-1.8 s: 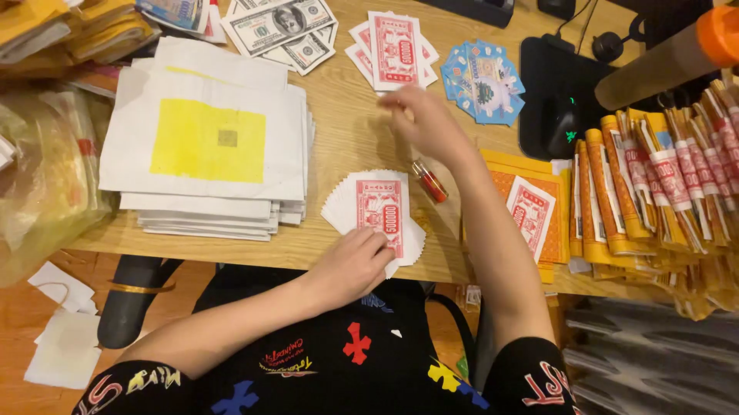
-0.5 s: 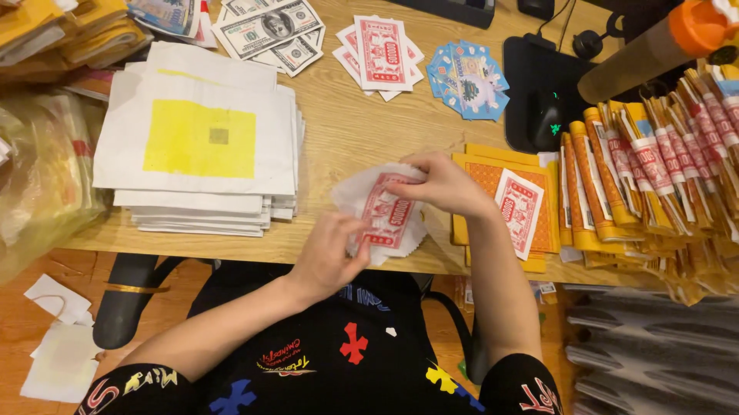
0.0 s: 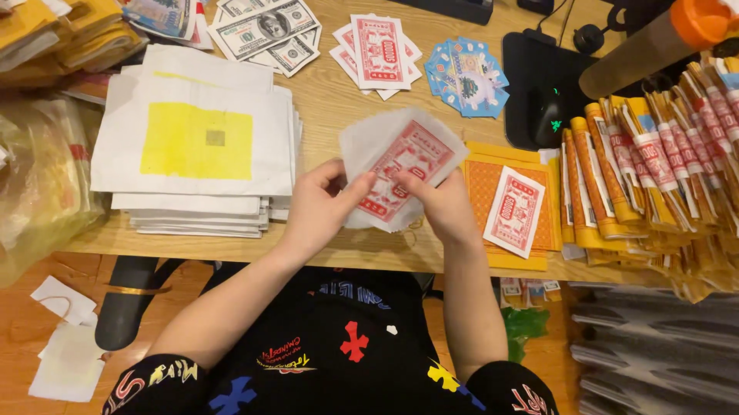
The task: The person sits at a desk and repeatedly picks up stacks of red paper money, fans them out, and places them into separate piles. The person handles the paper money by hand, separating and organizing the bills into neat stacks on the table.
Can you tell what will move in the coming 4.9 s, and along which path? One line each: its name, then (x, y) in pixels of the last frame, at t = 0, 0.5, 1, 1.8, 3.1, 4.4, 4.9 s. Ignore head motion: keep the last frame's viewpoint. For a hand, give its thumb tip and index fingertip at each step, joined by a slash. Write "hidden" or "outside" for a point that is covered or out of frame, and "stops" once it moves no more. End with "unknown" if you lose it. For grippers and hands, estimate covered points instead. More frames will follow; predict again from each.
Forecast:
stack of red paper money: (403, 171) (412, 188) (408, 190) (405, 195) (343, 171) (376, 198) (377, 204)
thin bunch of red paper bills: hidden hidden hidden hidden (439, 59) (371, 53) (371, 53)
left hand: (373, 174)/(360, 186) (365, 172)/(367, 165) (357, 168)/(353, 145) (364, 175)/(355, 144) (322, 176)/(328, 163) (336, 177)/(338, 171) (332, 174)/(339, 174)
right hand: (397, 173)/(406, 149) (408, 189)/(419, 157) (404, 190)/(414, 156) (398, 200)/(408, 165) (468, 71)/(468, 72) (383, 190)/(383, 179) (383, 195)/(382, 185)

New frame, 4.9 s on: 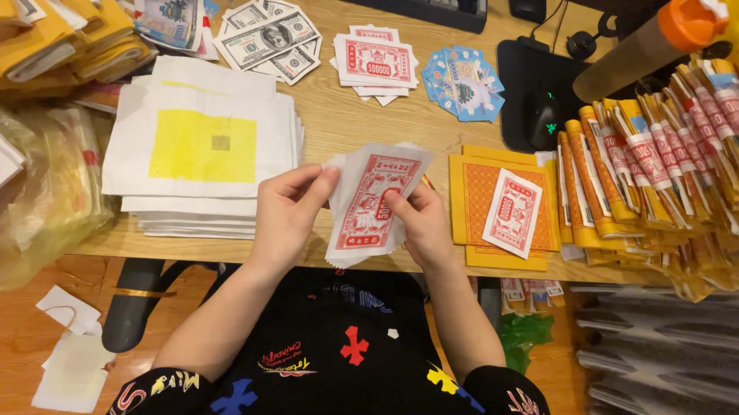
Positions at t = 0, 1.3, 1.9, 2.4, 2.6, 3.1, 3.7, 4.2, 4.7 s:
stack of red paper money: (376, 203) (386, 215) (353, 196) (319, 127) (315, 131) (336, 153) (286, 96) (360, 151) (411, 136)
red paper money stack with red band: (512, 213) (512, 213) (512, 213) (512, 213) (512, 213) (512, 213) (512, 213) (509, 201) (519, 195)
thin bunch of red paper bills: hidden hidden (389, 168) (423, 36) (399, 41) (379, 54) (380, 60) stops
left hand: (333, 173)/(340, 174) (362, 221)/(380, 205) (342, 206)/(357, 194) (340, 182)/(346, 170) (343, 192)/(353, 184) (370, 204)/(373, 211) (353, 173)/(350, 191) (345, 182)/(340, 155) (354, 183)/(356, 151)
right hand: (382, 195)/(382, 185) (465, 200)/(421, 150) (422, 160)/(417, 147) (427, 71)/(430, 67) (431, 54)/(430, 59) (404, 23)/(403, 31) (405, 116)/(384, 117) (506, 182)/(523, 182) (489, 217)/(515, 189)

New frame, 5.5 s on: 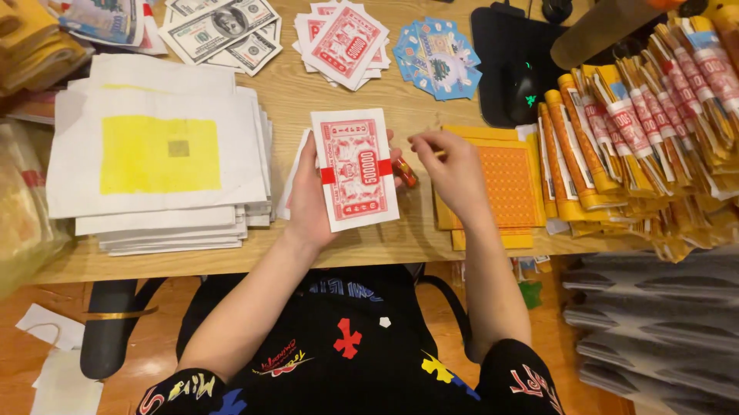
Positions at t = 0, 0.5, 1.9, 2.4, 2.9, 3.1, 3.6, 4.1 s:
red paper money stack with red band: (356, 168) (316, 179) (355, 220) (327, 222) (326, 222) (326, 217) (321, 205) (307, 193)
red lighter: (404, 171) (418, 141) (344, 232) hidden hidden hidden hidden (316, 204)
left hand: (320, 129)/(371, 124) (281, 141)/(335, 122) (346, 173)/(377, 156) (337, 172)/(383, 169) (291, 150)/(343, 100) (283, 157)/(340, 96) (292, 135)/(342, 106) (302, 152)/(323, 126)
right hand: (408, 148)/(406, 143) (409, 156)/(406, 139) (352, 237)/(338, 213) (347, 232)/(336, 225) (344, 206)/(337, 200) (335, 211)/(342, 195) (328, 219)/(320, 212) (317, 212)/(318, 188)

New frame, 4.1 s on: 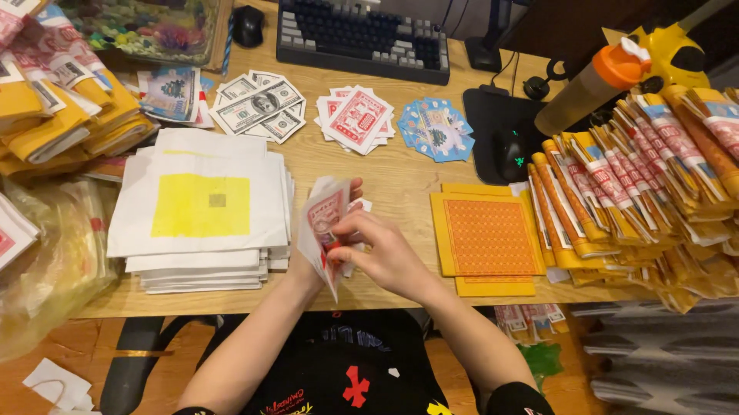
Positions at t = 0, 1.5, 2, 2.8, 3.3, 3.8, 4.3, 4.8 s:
red paper money stack with red band: (324, 231) (330, 217) (338, 222) (336, 227) (319, 227) (330, 217) (329, 222) (325, 223)
left hand: (319, 201)/(338, 181) (326, 180)/(362, 184) (304, 186)/(360, 170) (319, 199)/(357, 181) (314, 196)/(363, 204) (275, 196)/(327, 150) (293, 186)/(344, 160) (292, 197)/(347, 173)
right hand: (331, 251)/(333, 230) (335, 250)/(339, 233) (342, 245)/(343, 241) (338, 251)/(332, 249) (327, 257)/(332, 238) (326, 246)/(334, 231) (339, 246)/(328, 237) (335, 247)/(334, 246)

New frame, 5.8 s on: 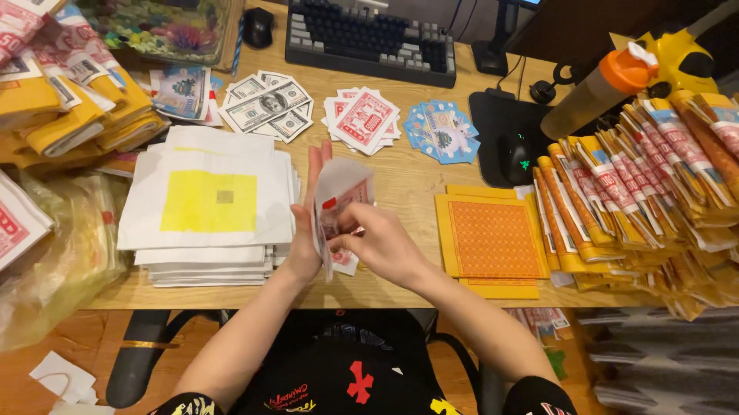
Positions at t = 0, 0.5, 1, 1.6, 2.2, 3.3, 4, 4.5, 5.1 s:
stack of red paper money: (344, 262) (344, 262) (344, 262) (344, 262) (344, 262) (339, 221) stops
red paper money stack with red band: (339, 211) (327, 221) (312, 214) (357, 192) (334, 179) (520, 204) (512, 205) (509, 204) (506, 206)
red lighter: (330, 234) (324, 243) (312, 238) (350, 198) hidden (419, 202) stops
left hand: (284, 198)/(315, 147) (303, 198)/(328, 176) (312, 197)/(333, 197) (352, 217)/(346, 200) (325, 187)/(308, 173) (361, 277)/(361, 270) (339, 267)/(342, 248) (339, 252)/(336, 252) (343, 267)/(339, 252)
right hand: (331, 241)/(340, 225) (338, 234)/(339, 237) (314, 254)/(320, 233) (347, 215)/(356, 194) (405, 224)/(410, 198) (524, 214)/(531, 203) (514, 214)/(523, 199) (510, 214)/(517, 199) (506, 216)/(515, 201)

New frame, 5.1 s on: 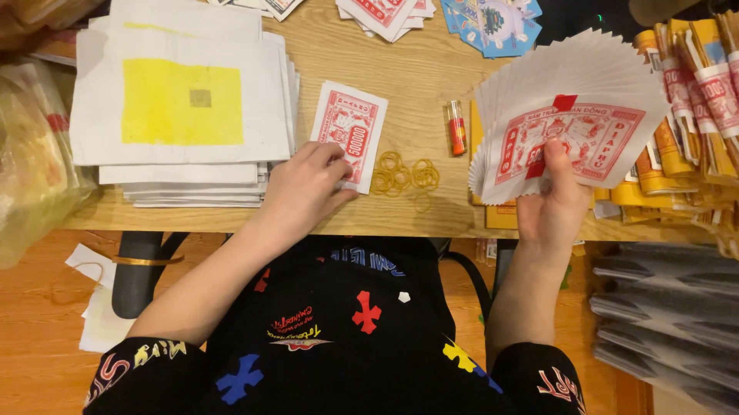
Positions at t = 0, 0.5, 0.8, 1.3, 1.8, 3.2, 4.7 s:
stack of red paper money: (346, 134) (348, 133) (339, 108) stops
red paper money stack with red band: (566, 127) (531, 132) (494, 142) (489, 147) (491, 147) (467, 194) (456, 118)
left hand: (351, 193)/(345, 176) (359, 184)/(356, 164) (399, 149)/(398, 124) (397, 128)/(403, 116) (403, 126)/(403, 111) (429, 192)/(434, 166) (425, 121)/(413, 113)
right hand: (564, 142)/(580, 121) (525, 141)/(549, 121) (494, 146)/(515, 121) (492, 150)/(510, 123) (492, 151)/(510, 122) (490, 207)/(530, 176) (457, 142)/(477, 109)

